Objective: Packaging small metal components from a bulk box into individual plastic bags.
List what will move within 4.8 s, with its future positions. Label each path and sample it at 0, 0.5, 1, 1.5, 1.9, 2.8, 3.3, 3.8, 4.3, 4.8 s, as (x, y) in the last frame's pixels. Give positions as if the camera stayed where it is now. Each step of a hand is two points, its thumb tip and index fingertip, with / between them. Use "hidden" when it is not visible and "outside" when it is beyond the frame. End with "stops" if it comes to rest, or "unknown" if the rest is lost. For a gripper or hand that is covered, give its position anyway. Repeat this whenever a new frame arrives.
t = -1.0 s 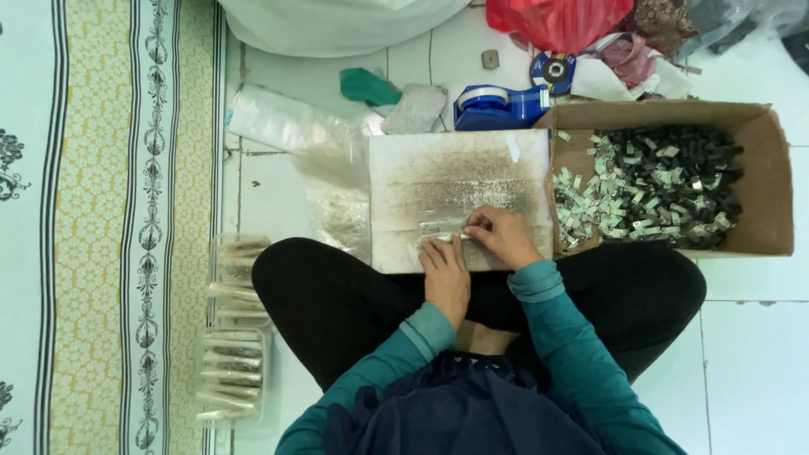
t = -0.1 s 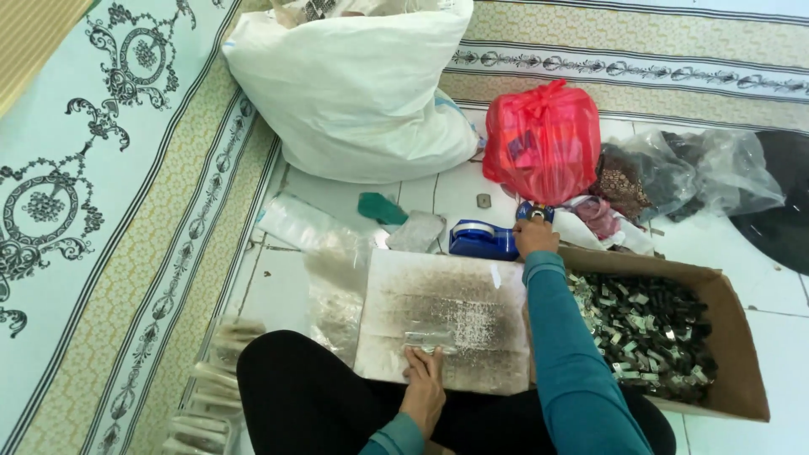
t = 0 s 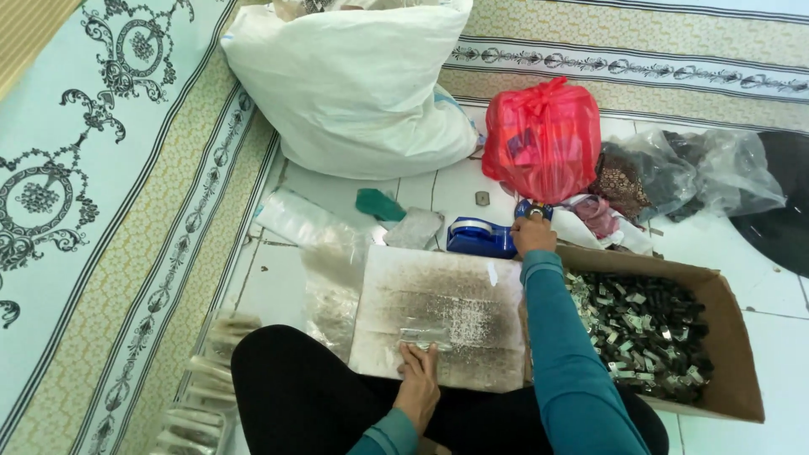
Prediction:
small clear plastic packet of metal parts: (425, 337) (427, 339) (425, 337) (427, 339) (422, 344) (409, 343) (421, 352) (412, 342) (211, 344) (216, 348)
left hand: (432, 377)/(436, 347) (425, 372)/(437, 346) (428, 375)/(435, 347) (427, 378)/(437, 347) (428, 382)/(435, 350) (425, 382)/(429, 353) (420, 372)/(421, 348) (407, 339)/(411, 339) (179, 344)/(155, 330) (219, 375)/(208, 362)
right hand: (511, 231)/(515, 228) (528, 227)/(523, 225) (538, 228)/(541, 216) (535, 230)/(543, 216) (440, 338)/(430, 326) (418, 342)/(418, 309) (421, 351)/(424, 339) (417, 353)/(415, 347) (227, 331)/(234, 323) (222, 347)/(225, 343)

